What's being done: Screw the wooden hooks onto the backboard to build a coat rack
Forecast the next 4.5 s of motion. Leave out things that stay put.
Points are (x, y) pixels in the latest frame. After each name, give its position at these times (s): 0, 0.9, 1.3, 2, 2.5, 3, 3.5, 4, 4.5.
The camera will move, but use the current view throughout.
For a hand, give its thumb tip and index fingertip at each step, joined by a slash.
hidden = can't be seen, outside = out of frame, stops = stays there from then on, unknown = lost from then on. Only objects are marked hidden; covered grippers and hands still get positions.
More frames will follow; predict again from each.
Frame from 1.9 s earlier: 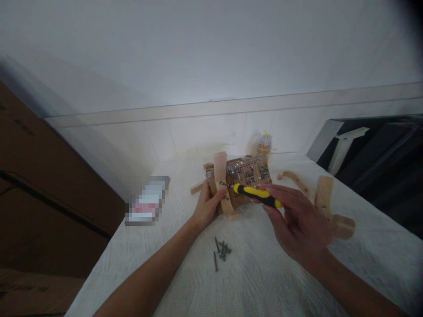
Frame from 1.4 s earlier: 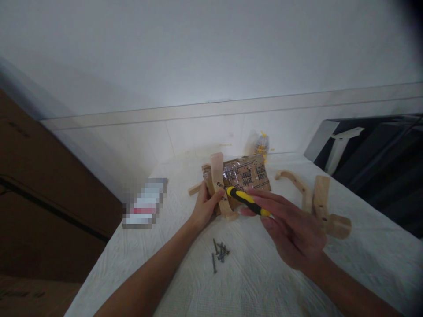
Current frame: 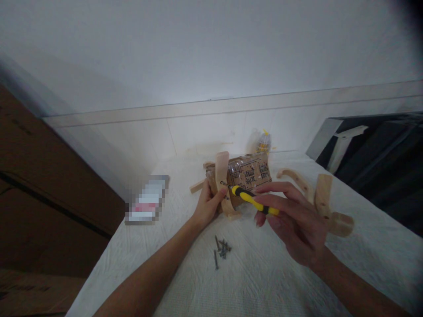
yellow and black screwdriver: (251, 199) (250, 199) (254, 202) (252, 204) (252, 200) (251, 188) (248, 194) (250, 192) (252, 197)
taped cardboard backboard: (241, 176) (241, 176) (241, 176) (242, 175) (241, 176) (222, 169) stops
left hand: (226, 187)/(220, 180) (226, 187)/(220, 179) (227, 188)/(221, 180) (227, 188)/(220, 180) (227, 188)/(220, 180) (218, 186)/(208, 182) (217, 186)/(208, 183) (220, 186)/(211, 181) (221, 189)/(211, 176)
right hand: (267, 215)/(254, 201) (264, 216)/(252, 203) (257, 214)/(261, 213) (255, 218)/(263, 213) (257, 215)/(255, 201) (259, 195)/(255, 193) (256, 194)/(254, 197) (254, 196)/(253, 196) (252, 198)/(254, 196)

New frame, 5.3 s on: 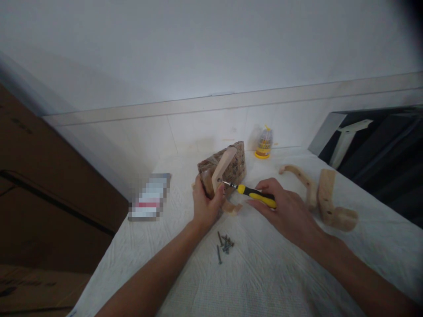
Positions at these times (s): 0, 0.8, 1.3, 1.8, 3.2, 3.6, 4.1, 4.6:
right hand: (250, 196)/(255, 192) (254, 194)/(256, 193) (255, 195)/(257, 195) (253, 201)/(258, 192) (256, 198)/(256, 196) (260, 197)/(257, 197) (249, 203)/(255, 199) (251, 200)/(256, 194)

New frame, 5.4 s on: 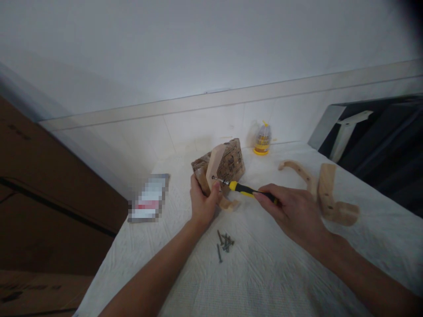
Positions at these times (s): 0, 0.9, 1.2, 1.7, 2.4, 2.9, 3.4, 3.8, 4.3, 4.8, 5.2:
right hand: (256, 190)/(257, 196) (257, 190)/(264, 195) (264, 185)/(258, 191) (254, 192)/(253, 192) (254, 191)/(257, 193) (249, 198)/(256, 198) (248, 199)/(255, 197) (253, 193)/(259, 198) (253, 195)/(259, 195) (249, 200)/(252, 194) (252, 193)/(256, 197)

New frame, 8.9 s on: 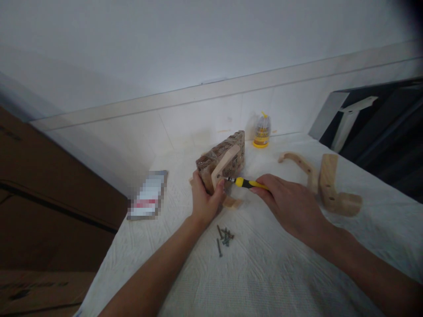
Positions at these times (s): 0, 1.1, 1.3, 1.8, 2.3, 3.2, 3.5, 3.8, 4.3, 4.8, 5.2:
yellow and black screwdriver: (250, 184) (249, 189) (249, 187) (249, 189) (249, 189) (252, 198) (251, 199) (250, 197) (249, 191) (247, 188) (247, 188)
curved wooden hook: (216, 174) (216, 174) (216, 175) (217, 176) (218, 175) (219, 176) (219, 175) (213, 172) (205, 168) (212, 172) (214, 173)
left hand: (221, 180)/(209, 172) (222, 180)/(209, 171) (222, 181)/(210, 170) (223, 181)/(212, 170) (223, 181)/(211, 171) (224, 182)/(212, 169) (224, 181)/(212, 169) (218, 177)/(207, 170) (211, 173)/(201, 168) (217, 177)/(207, 172) (219, 178)/(209, 172)
right hand: (251, 187)/(257, 194) (247, 193)/(252, 189) (248, 189)/(256, 191) (247, 191)/(250, 194) (246, 192)/(252, 193) (247, 196)/(248, 205) (244, 200)/(248, 205) (243, 187)/(247, 200) (247, 193)/(249, 192) (246, 192)/(244, 188) (246, 191)/(245, 187)

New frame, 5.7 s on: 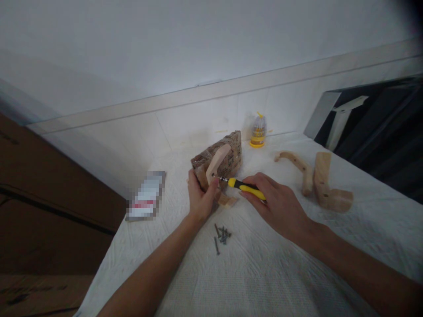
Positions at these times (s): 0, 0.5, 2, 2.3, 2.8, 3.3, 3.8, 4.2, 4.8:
yellow and black screwdriver: (243, 187) (242, 186) (249, 183) (249, 183) (245, 192) (243, 196) (246, 193) (247, 198) (247, 191)
right hand: (242, 190)/(241, 187) (243, 189)/(242, 186) (247, 186)/(248, 184) (247, 185)/(248, 183) (240, 191)/(243, 199) (240, 190)/(238, 202) (237, 195)/(238, 200) (240, 189)/(240, 199) (245, 194)/(241, 193)

